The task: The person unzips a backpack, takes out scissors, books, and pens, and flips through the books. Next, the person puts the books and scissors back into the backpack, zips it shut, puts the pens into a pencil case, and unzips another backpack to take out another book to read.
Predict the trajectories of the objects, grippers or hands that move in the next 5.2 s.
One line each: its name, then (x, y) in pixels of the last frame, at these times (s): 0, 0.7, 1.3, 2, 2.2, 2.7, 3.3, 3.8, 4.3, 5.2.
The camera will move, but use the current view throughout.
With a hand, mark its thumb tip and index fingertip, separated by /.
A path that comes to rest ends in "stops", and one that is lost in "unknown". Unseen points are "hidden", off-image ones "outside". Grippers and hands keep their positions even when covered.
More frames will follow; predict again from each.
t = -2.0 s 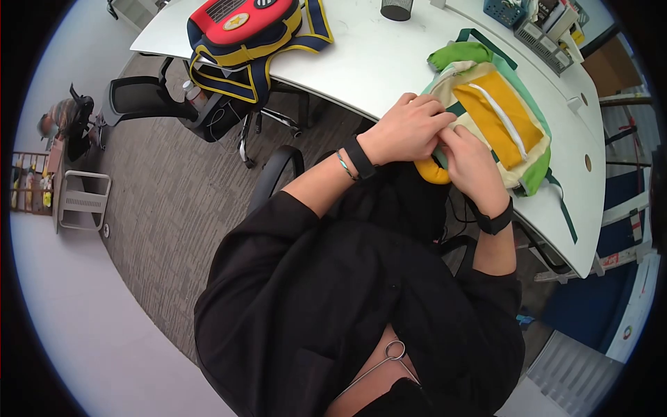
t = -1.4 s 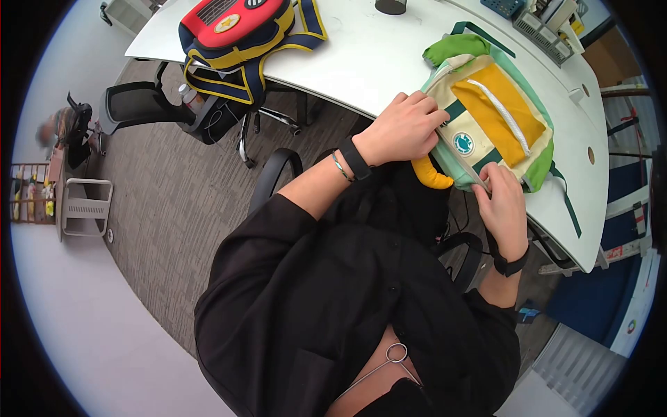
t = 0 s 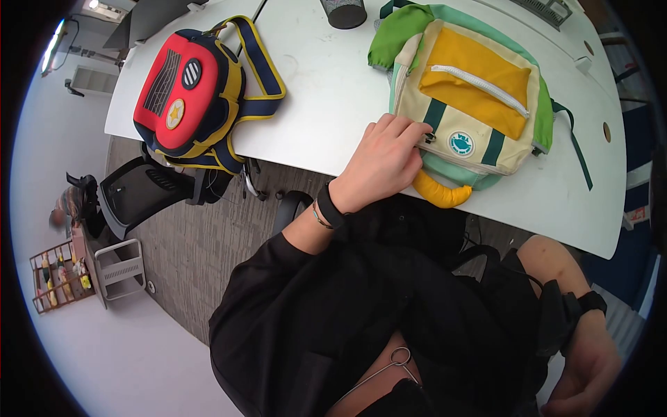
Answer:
green, cream and yellow backpack: (467, 99) (474, 99) (480, 108) (470, 99) (468, 97) (465, 113) (471, 148) (467, 138) (474, 117) (482, 102)
left hand: (411, 152)/(427, 131) (431, 151)/(438, 130) (427, 143)/(443, 129) (452, 187)/(455, 179) (467, 197)/(476, 187) (468, 195)/(469, 191) (454, 217)/(469, 205) (455, 213)/(467, 201) (468, 200)/(477, 182) (481, 188)/(482, 178)

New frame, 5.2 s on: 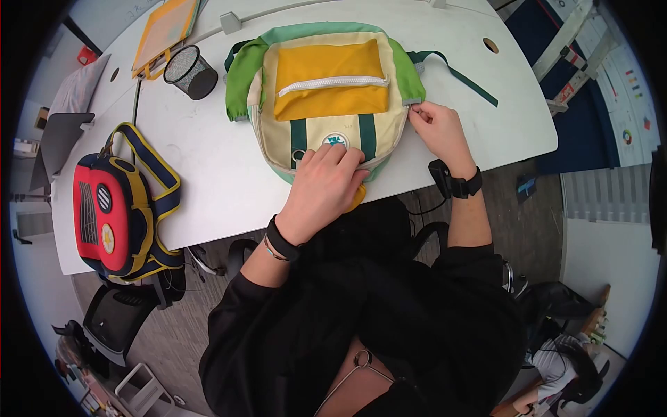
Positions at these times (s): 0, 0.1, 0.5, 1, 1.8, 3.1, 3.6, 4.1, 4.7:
green, cream and yellow backpack: (328, 99) (328, 98) (328, 98) (330, 99) (323, 111) (330, 100) (338, 106) (429, 85) (494, 105)
coverless book with pink highlights: hidden hidden hidden hidden (353, 131) (368, 85) (371, 75) (159, 72) (309, 123)
coverless book with contents page and yellow highlights: hidden hidden hidden hidden hidden hidden (376, 94) (196, 82) (249, 158)
left hand: (362, 174)/(357, 165) (360, 171)/(355, 164) (358, 172)/(354, 168) (372, 179)/(372, 169) (231, 140)/(227, 144) (340, 87)/(349, 77) (315, 102)/(340, 70) (146, 98)/(91, 79) (323, 168)/(338, 133)
right hand: (411, 113)/(415, 114) (412, 114)/(414, 114) (412, 112)/(415, 119) (374, 187)/(383, 185) (398, 119)/(392, 109) (418, 34)/(408, 25) (436, 32)/(423, 26) (529, 58)/(522, 49) (478, 136)/(484, 115)

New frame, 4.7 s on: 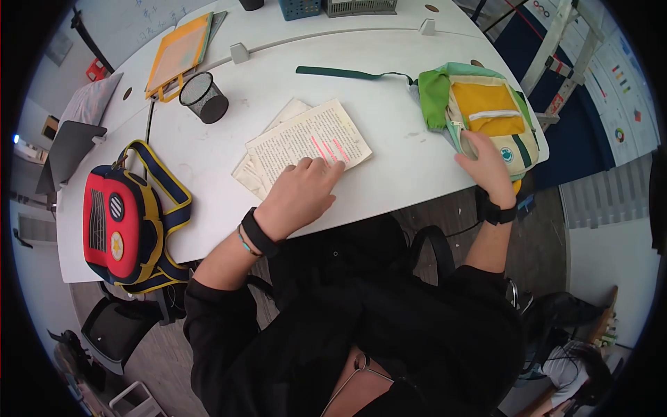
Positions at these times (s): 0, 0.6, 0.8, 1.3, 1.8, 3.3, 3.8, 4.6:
green, cream and yellow backpack: (484, 123) (499, 109) (495, 104) stops
coverless book with pink highlights: (311, 146) (306, 147) (296, 131) (285, 94) (293, 100) (328, 73) (330, 75) (289, 140)
coverless book with contents page and yellow highlights: (261, 167) (261, 101) (261, 101) (261, 101) (261, 101) (264, 124) (273, 129) (242, 81)
left hand: (323, 187)/(337, 155) (289, 207)/(270, 155) (294, 186)/(266, 148) (287, 138)/(276, 146) (284, 109)/(271, 103) (255, 123)/(244, 109) (266, 139)/(251, 129) (238, 98)/(233, 91)
right hand: (467, 152)/(471, 132) (447, 104)/(454, 89) (372, 146)/(380, 145) (288, 118)/(304, 137) (323, 99)/(311, 85) (371, 56)/(366, 57) (361, 62)/(360, 64) (324, 89)/(323, 83)

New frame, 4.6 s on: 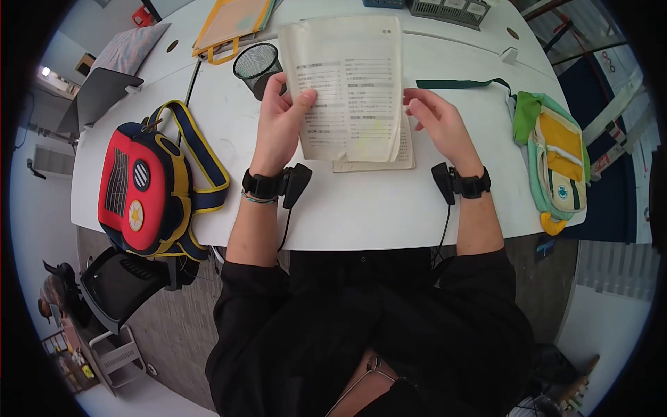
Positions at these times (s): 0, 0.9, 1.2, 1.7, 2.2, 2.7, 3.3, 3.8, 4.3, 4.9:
coverless book with contents page and yellow highlights: (346, 91) (389, 105) (374, 134) (370, 127) (346, 89) (346, 87) (346, 91) (345, 94) (346, 80) (356, 81)
left hand: (311, 88)/(304, 77) (361, 125)/(341, 89) (380, 135)/(355, 91) (343, 124)/(327, 72) (279, 90)/(282, 71) (281, 90)/(291, 79) (280, 93)/(292, 80) (298, 93)/(300, 79) (290, 91)/(291, 76) (290, 93)/(270, 60)
right hand: (410, 105)/(406, 95) (425, 100)/(420, 100) (393, 131)/(388, 127) (398, 125)/(384, 109) (436, 92)/(429, 78) (429, 97)/(444, 62) (429, 108)/(442, 68) (413, 112)/(393, 98) (446, 90)/(433, 73) (444, 90)/(427, 77)

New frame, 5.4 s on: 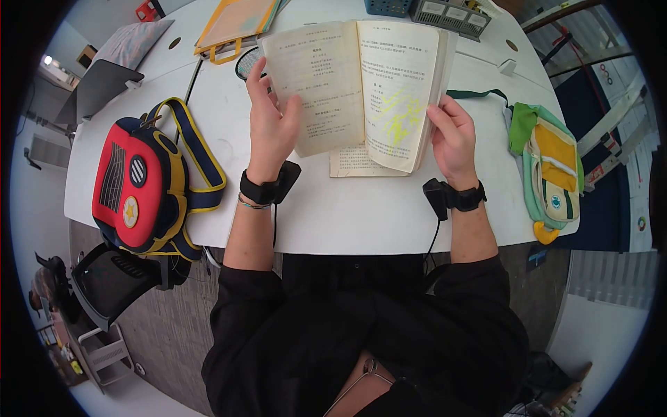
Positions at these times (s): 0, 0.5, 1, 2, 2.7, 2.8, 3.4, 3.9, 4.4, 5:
left hand: (294, 97)/(264, 62) (296, 95)/(264, 62) (273, 83)/(273, 69) (278, 83)/(276, 76) (279, 80)/(278, 71) (272, 81)/(280, 74) (280, 83)/(285, 89) (288, 84)/(288, 91) (286, 84)/(286, 91) (294, 90)/(285, 73)
right hand: (432, 106)/(421, 97) (428, 107)/(418, 99) (428, 107)/(418, 96) (425, 110)/(416, 99) (424, 111)/(412, 101) (424, 111)/(413, 102) (439, 102)/(427, 91) (449, 97)/(437, 87) stops

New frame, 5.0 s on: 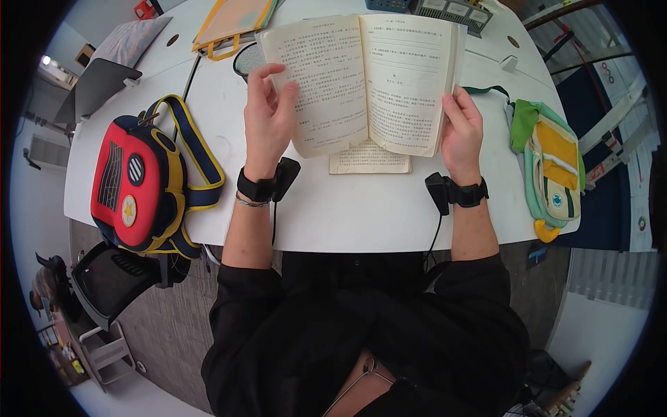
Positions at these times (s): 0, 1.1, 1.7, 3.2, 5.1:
left hand: (292, 85)/(283, 69) (288, 81)/(288, 69) stops
right hand: (448, 95)/(437, 84) (438, 100)/(423, 88) (439, 99)/(425, 87) (437, 102)/(422, 90) (434, 106)/(421, 94)

